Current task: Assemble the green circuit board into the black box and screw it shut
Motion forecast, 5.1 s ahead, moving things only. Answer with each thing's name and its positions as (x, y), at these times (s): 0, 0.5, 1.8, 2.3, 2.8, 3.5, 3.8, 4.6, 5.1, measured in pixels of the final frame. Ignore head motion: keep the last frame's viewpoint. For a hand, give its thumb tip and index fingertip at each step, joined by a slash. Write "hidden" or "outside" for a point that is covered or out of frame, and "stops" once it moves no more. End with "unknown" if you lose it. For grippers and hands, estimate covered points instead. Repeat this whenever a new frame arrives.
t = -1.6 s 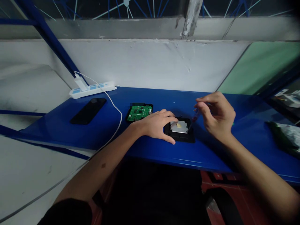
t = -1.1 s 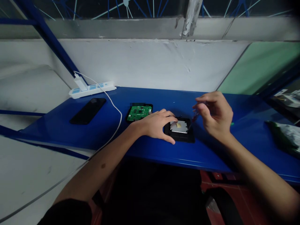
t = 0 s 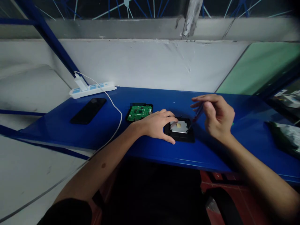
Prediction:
small screwdriver with clear purple and red handle: (197, 116) (197, 116) (198, 116) (197, 116) (196, 116) (197, 113) (198, 107) (187, 106) (193, 107)
left hand: (175, 144)/(179, 123) (175, 145)/(179, 123) (175, 144)/(179, 123) (175, 144)/(179, 124) (175, 144)/(179, 123) (175, 144)/(178, 123) (174, 146)/(178, 116) (174, 122)/(175, 117) (173, 125)/(171, 118)
right hand: (205, 103)/(197, 101) (208, 103)/(199, 100) (211, 103)/(199, 101) (210, 102)/(198, 99) (206, 103)/(197, 95) (207, 102)/(200, 94) (212, 98)/(208, 92) (197, 100)/(198, 98) (197, 97)/(201, 92)

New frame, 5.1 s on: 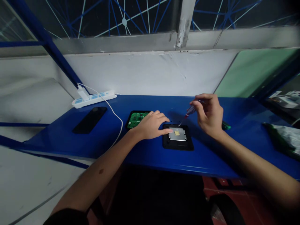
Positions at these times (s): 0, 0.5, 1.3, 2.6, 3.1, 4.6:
small screwdriver with clear purple and red handle: (189, 112) (173, 118) stops
left hand: (172, 130)/(170, 123) (175, 151)/(172, 125) (176, 154)/(172, 125) (177, 156)/(174, 128) (176, 156)/(175, 127) (177, 157)/(174, 130)
right hand: (192, 103)/(196, 98) (171, 110)/(174, 104) (171, 112)/(174, 105) (171, 116)/(173, 111) (173, 116)/(174, 110) (176, 114)/(175, 108)

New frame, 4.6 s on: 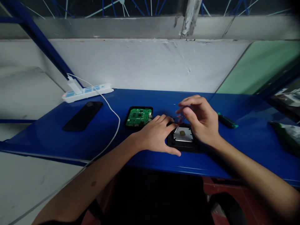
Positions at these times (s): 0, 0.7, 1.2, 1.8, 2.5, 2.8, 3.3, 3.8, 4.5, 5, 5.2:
right hand: (184, 111)/(183, 105) (181, 112)/(181, 107) (184, 111)/(182, 106) (191, 108)/(183, 104) (184, 112)/(182, 106) (181, 113)/(181, 107) stops

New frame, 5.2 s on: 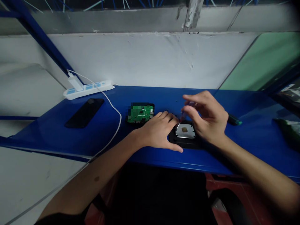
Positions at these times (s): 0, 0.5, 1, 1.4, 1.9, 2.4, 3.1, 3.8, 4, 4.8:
small screwdriver with clear purple and red handle: (183, 116) (184, 115) (190, 108) (186, 104) (187, 103) (194, 101) (196, 104) (203, 107) stops
silver metal plate with yellow thermal pad: (185, 131) (185, 131) (185, 131) (185, 131) (185, 131) (185, 131) (185, 131) (184, 130) (184, 131) (185, 121)
left hand: (183, 153)/(178, 124) (182, 153)/(177, 125) (183, 145)/(177, 122) (169, 116)/(168, 112) (167, 113)/(166, 114) (167, 113)/(166, 113) (175, 119)/(175, 117) (180, 154)/(181, 122) (181, 155)/(181, 122) (182, 130)/(179, 114)
right hand: (184, 109)/(184, 98) (185, 108)/(184, 99) (199, 98)/(199, 89) (191, 99)/(195, 94) (192, 98)/(197, 94) (199, 93)/(205, 85) (192, 105)/(197, 103) (187, 140)/(184, 126) (187, 140)/(184, 126) (187, 130)/(187, 115)

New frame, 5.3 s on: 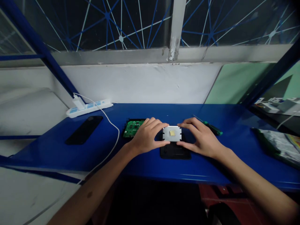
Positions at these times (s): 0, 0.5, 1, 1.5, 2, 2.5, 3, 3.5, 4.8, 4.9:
left hand: (170, 141)/(168, 127) (171, 145)/(169, 130) (170, 146)/(169, 130) (176, 143)/(174, 130) (177, 148)/(174, 130) (171, 143)/(169, 130) (171, 143)/(168, 129) (171, 143)/(168, 129) (177, 147)/(173, 131) (177, 146)/(173, 128)
right hand: (179, 144)/(178, 126) (178, 146)/(177, 129) (179, 146)/(178, 130) (176, 148)/(176, 128) (174, 146)/(175, 130) (177, 144)/(177, 128) (179, 144)/(178, 127) (178, 144)/(177, 127) (175, 158)/(176, 128) (174, 157)/(174, 129)

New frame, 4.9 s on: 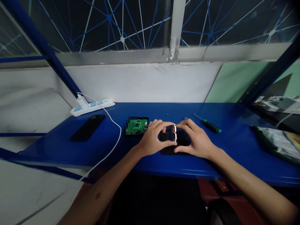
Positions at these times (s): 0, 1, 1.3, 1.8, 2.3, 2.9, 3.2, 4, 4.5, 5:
small screwdriver with clear purple and red handle: (185, 119) (185, 119) (185, 119) (185, 119) (185, 119) (185, 119) (185, 119) (185, 119) (188, 118) (189, 113)
silver metal plate with yellow thermal pad: (172, 134) (172, 132) (174, 132) (175, 134) (175, 133) (174, 139) stops
left hand: (177, 143)/(173, 125) (172, 140)/(169, 125) (171, 140)/(169, 125) (171, 141)/(171, 126) (171, 141)/(171, 126) (170, 148)/(171, 137) (171, 148)/(171, 137) (171, 146)/(171, 136) (171, 146)/(168, 139) (170, 145)/(168, 140)
right hand: (174, 153)/(174, 126) (179, 140)/(178, 124) (180, 139)/(179, 124) (179, 142)/(178, 126) (179, 142)/(179, 126) (178, 148)/(176, 135) (178, 148)/(176, 135) (186, 125)/(185, 122) (187, 120)/(186, 115) (191, 111)/(197, 104)

